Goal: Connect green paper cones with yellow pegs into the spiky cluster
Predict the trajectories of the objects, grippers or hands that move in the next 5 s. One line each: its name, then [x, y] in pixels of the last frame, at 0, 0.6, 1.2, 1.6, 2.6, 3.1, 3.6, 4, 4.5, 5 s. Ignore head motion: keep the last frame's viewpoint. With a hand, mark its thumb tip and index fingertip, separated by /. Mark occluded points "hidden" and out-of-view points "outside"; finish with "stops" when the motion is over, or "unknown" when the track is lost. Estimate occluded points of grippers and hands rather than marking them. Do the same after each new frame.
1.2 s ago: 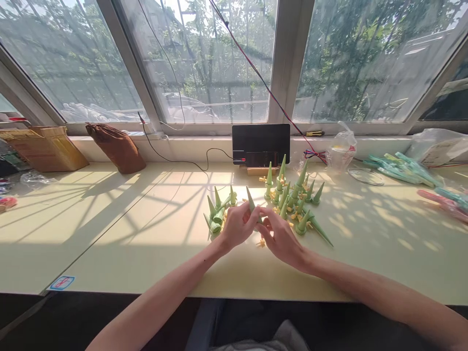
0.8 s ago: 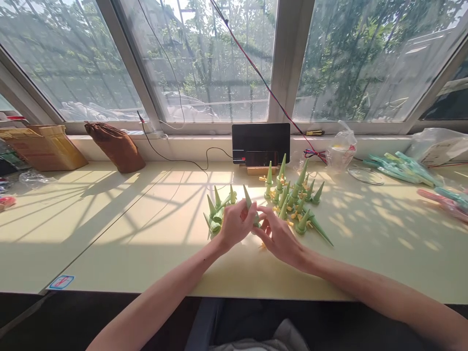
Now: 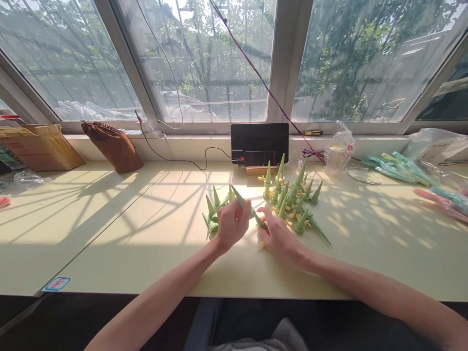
green paper cone: [241, 199] [242, 200] [242, 201] [248, 201] [251, 204] [251, 204] [245, 199] [237, 192] [245, 197] [244, 197]
green paper cone: [260, 222] [268, 211] [268, 207] [269, 213] stops
left hand: [249, 202]/[245, 216] [249, 204]/[247, 217] [249, 203]/[246, 216] [254, 202]/[249, 217] [254, 198]/[255, 211] [253, 196]/[256, 202] [246, 194]/[250, 196] [238, 189]/[241, 187] [246, 194]/[248, 193] [245, 193]/[248, 195]
right hand: [261, 229]/[255, 215] [267, 220]/[263, 197] [268, 214]/[263, 200] [255, 225]/[254, 211] [256, 233]/[264, 237] [268, 238]/[267, 240] [280, 232]/[271, 234] [259, 232]/[262, 236] [243, 242]/[240, 234] [246, 239]/[249, 240]

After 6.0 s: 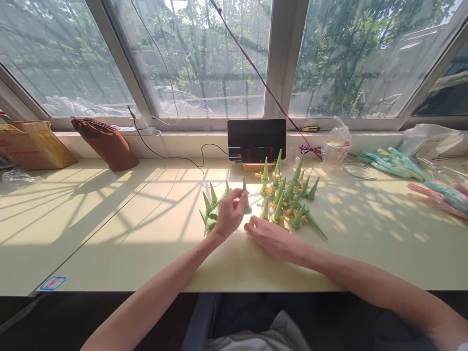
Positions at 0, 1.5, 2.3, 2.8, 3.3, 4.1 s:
yellow peg: [246, 228] [253, 205] [255, 207] stops
right hand: [262, 235]/[255, 239] [264, 209]/[255, 208] [262, 210]/[255, 211] [263, 209]/[256, 210] stops

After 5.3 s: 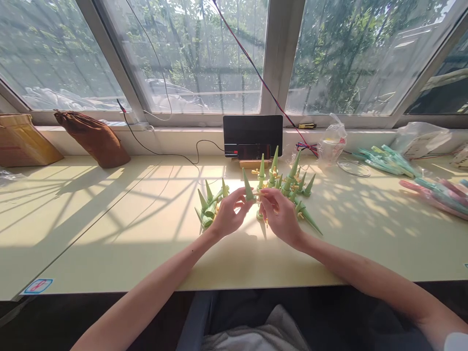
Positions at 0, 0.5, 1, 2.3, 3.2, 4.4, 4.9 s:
green paper cone: [248, 189] [249, 188] [251, 191] [251, 202] [248, 204] [251, 206] [250, 202]
yellow peg: [257, 196] [256, 196] [257, 197] [257, 207] stops
left hand: [252, 201]/[256, 192] [253, 201]/[256, 193] [252, 202]/[258, 190] [252, 215]/[254, 207] [254, 218]/[255, 214] [252, 216]/[257, 207] [254, 214]/[256, 210]
right hand: [263, 199]/[259, 196] [262, 202]/[256, 200] [262, 201]/[260, 205] [259, 206]/[264, 220] [260, 211]/[268, 222] [259, 206]/[264, 222] [260, 209]/[270, 220]

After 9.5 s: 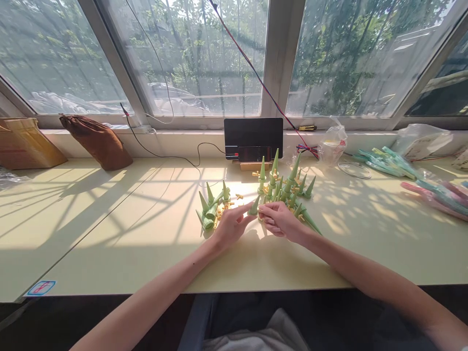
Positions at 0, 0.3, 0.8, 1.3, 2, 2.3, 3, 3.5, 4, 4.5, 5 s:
left hand: [255, 215]/[261, 204] [255, 216]/[259, 205] [257, 216]/[261, 209] [255, 215]/[262, 207] [259, 218]/[260, 223] [257, 217]/[259, 209] [256, 217]/[259, 211] [259, 213]/[257, 221] [257, 215]/[259, 222] [258, 215]/[256, 224] [256, 217]/[255, 212]
right hand: [258, 206]/[263, 219] [259, 208]/[267, 221] [261, 211]/[273, 221] [257, 207]/[263, 219] [261, 212]/[273, 221] [260, 211]/[273, 221] [259, 207]/[268, 221] [258, 210]/[269, 221] [256, 216]/[264, 223] stops

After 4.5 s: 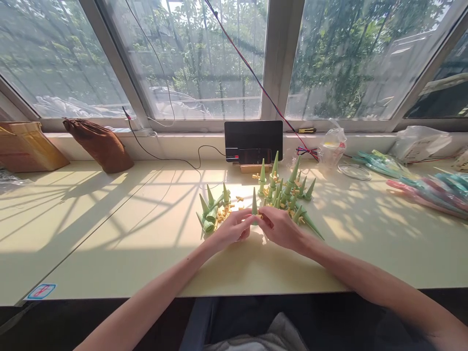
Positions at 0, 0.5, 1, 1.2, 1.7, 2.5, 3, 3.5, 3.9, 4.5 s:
green paper cone: [254, 205] [251, 206] [247, 212] [246, 220] [246, 224] stops
yellow peg: [258, 216] [256, 215] [254, 220] [254, 228] stops
yellow peg: hidden hidden hidden hidden hidden hidden hidden [232, 218] [238, 206] [250, 211]
left hand: [259, 217]/[256, 226] [257, 219]/[255, 214] [253, 221]/[248, 203] [252, 222]/[251, 216] [241, 209]/[243, 207] [234, 212]/[235, 217] [228, 214]/[232, 224] [228, 214]/[233, 222] [232, 207]/[240, 207] [248, 212]/[252, 212]
right hand: [257, 218]/[264, 225] [258, 215]/[267, 225] [259, 215]/[270, 225] [261, 215]/[272, 225] [263, 214]/[271, 225] [265, 218]/[268, 226] [263, 220]/[266, 227] [262, 221]/[267, 230] [260, 219]/[261, 225] [256, 218]/[253, 220]

